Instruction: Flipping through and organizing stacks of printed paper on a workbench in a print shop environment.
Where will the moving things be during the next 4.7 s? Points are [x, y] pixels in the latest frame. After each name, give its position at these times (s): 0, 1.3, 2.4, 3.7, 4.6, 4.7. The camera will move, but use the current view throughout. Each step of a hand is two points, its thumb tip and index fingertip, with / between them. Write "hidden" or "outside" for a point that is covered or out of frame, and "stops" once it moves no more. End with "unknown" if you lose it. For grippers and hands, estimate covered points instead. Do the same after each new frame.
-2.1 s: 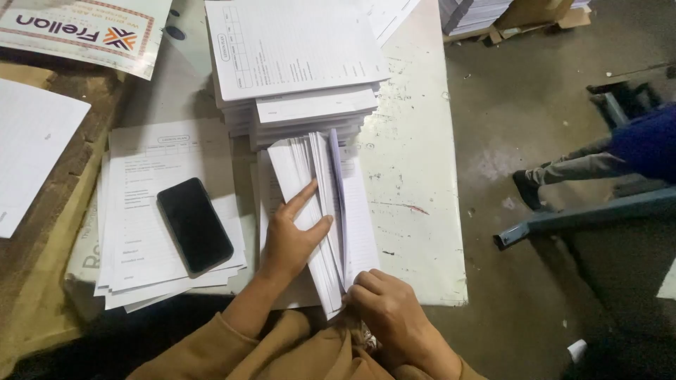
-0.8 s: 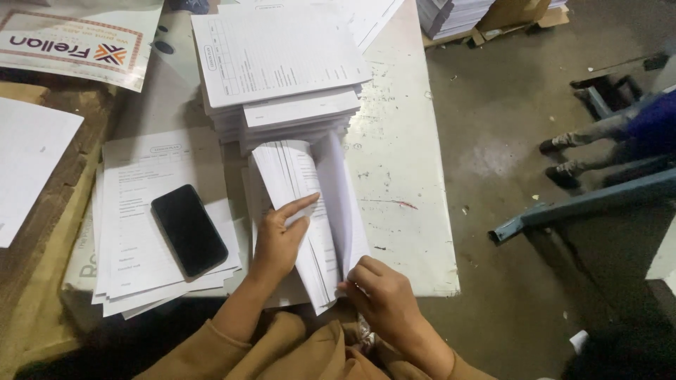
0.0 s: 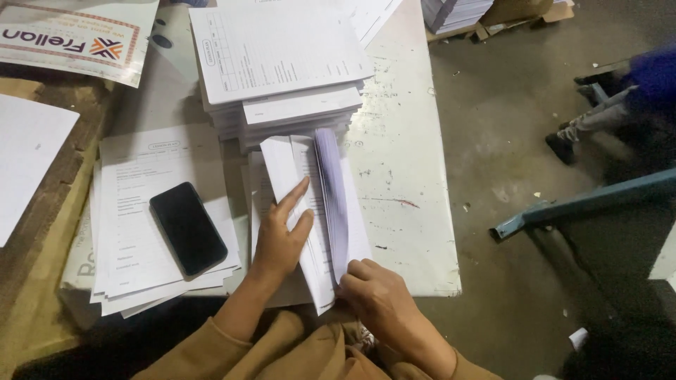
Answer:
left hand: [309, 211]/[307, 178] [326, 219]/[301, 178] [332, 218]/[309, 177] [331, 219]/[307, 180] [312, 214]/[305, 220] [309, 216]/[301, 210]
right hand: [344, 284]/[362, 297] [340, 285]/[360, 297] [340, 286]/[353, 301] [338, 290]/[350, 303] [353, 278]/[375, 284] [355, 276]/[374, 285]

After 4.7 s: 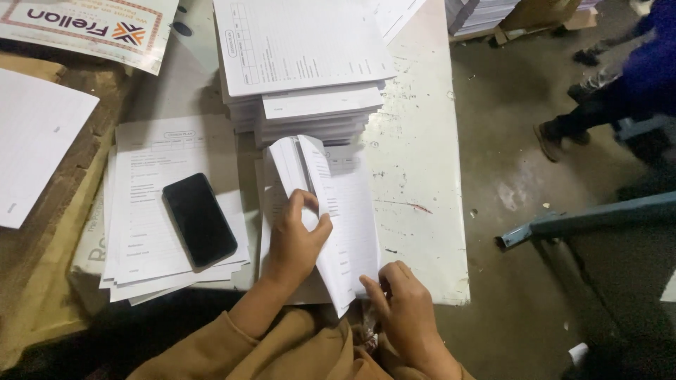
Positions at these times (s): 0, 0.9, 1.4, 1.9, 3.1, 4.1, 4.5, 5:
left hand: [323, 216]/[315, 210] [346, 223]/[325, 197] [324, 214]/[315, 210] [347, 217]/[329, 206] [325, 217]/[315, 177] [323, 217]/[319, 205] [317, 218]/[312, 208] [308, 220]/[302, 210]
right hand: [365, 280]/[383, 290] [352, 287]/[364, 303] [361, 280]/[375, 285] [352, 290]/[368, 309] [362, 279]/[378, 291] [394, 303]/[374, 271] [400, 326]/[408, 333] [347, 190]/[338, 160]

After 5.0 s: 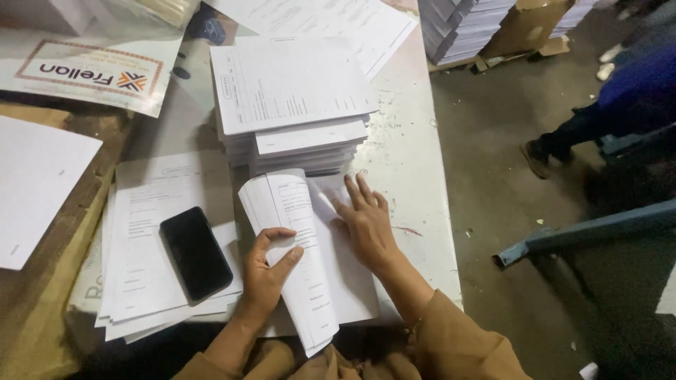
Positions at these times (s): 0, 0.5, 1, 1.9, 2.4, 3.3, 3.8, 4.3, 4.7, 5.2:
stack of printed forms: [306, 255] [289, 260] [283, 258] [302, 257] [311, 256] stops
white sheet with blank side: [344, 251] [329, 242] [372, 216] [161, 236] stops
left hand: [300, 249]/[293, 240] [283, 251]/[276, 230] [294, 241]/[285, 219] [305, 247]/[305, 234] [313, 247]/[313, 231] [316, 246]/[320, 238] [316, 247]/[319, 238] [316, 246]/[319, 239] [314, 245]/[316, 223] [336, 251]/[309, 216]
right hand: [337, 218]/[328, 191] [344, 263]/[343, 233] [417, 235]/[422, 204] [354, 262]/[356, 257] [374, 309]/[378, 328] [368, 303]/[383, 320] [374, 307]/[380, 315] [355, 309]/[369, 319] [351, 316]/[365, 325] [353, 320]/[365, 334]

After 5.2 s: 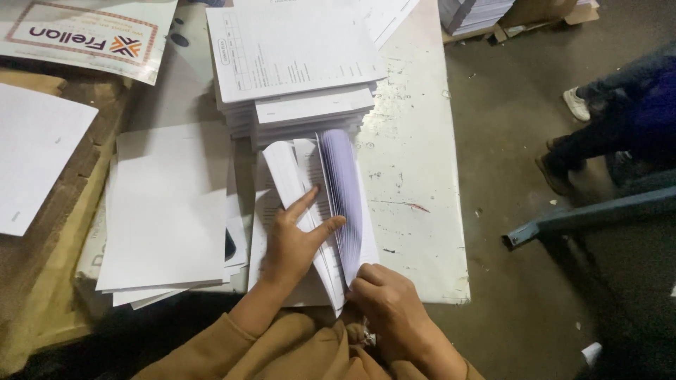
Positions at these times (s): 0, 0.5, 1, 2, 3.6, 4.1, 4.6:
stack of printed forms: [315, 224] [314, 223] [316, 224] [311, 227] [276, 231] [328, 221] [301, 234]
white sheet with blank side: hidden hidden hidden [349, 221] [375, 186] [218, 206] [158, 211]
left hand: [342, 222]/[315, 187] [340, 222]/[314, 187] [324, 221]/[300, 176] [317, 220]/[308, 180] [269, 217]/[252, 176] [303, 225]/[301, 211] [303, 225]/[293, 188]
right hand: [358, 291]/[370, 305] [351, 286]/[370, 302] [355, 288]/[372, 300] [374, 277]/[392, 277] [393, 227]/[412, 176] [231, 201]/[251, 155] [366, 267]/[379, 258]

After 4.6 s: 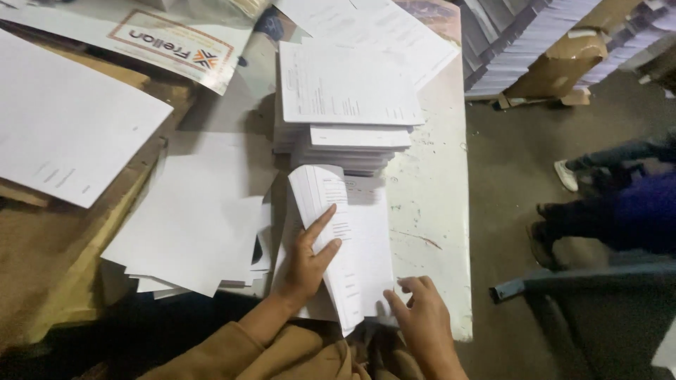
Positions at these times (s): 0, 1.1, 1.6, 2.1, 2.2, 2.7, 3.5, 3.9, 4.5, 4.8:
left hand: [339, 240]/[335, 206] [351, 238]/[349, 205] [355, 234]/[353, 216] [374, 242]/[354, 231] [374, 242]/[354, 231] [371, 242]/[352, 230] [371, 241]/[348, 211] [370, 241]/[349, 212] [355, 236]/[345, 210] [351, 235]/[352, 197]
right hand: [387, 289]/[397, 283] [377, 303]/[388, 315] [374, 314]/[386, 324] [371, 320]/[384, 327] [371, 320]/[385, 326] [374, 316]/[386, 325] [376, 325]/[383, 331] [374, 313]/[384, 327] [373, 310]/[390, 311] [378, 305]/[389, 316]

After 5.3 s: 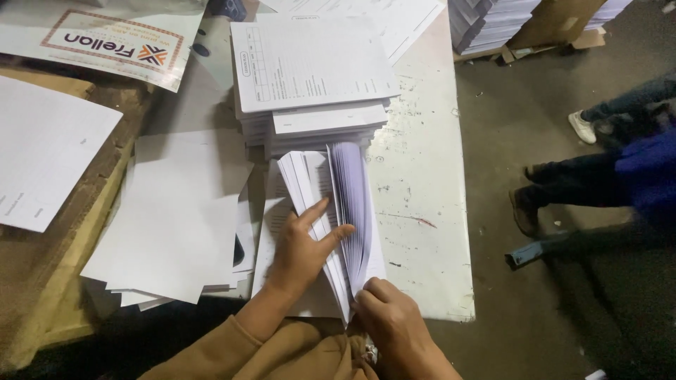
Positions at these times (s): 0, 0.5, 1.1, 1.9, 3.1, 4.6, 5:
left hand: [352, 232]/[324, 198] [348, 230]/[323, 198] [352, 230]/[328, 197] [346, 227]/[326, 199] [306, 223]/[311, 229] [294, 222]/[297, 218] [290, 223]/[299, 216]
right hand: [360, 313]/[368, 324] [357, 303]/[370, 318] [358, 319]/[365, 321] [362, 316]/[366, 321] [428, 264]/[378, 244] stops

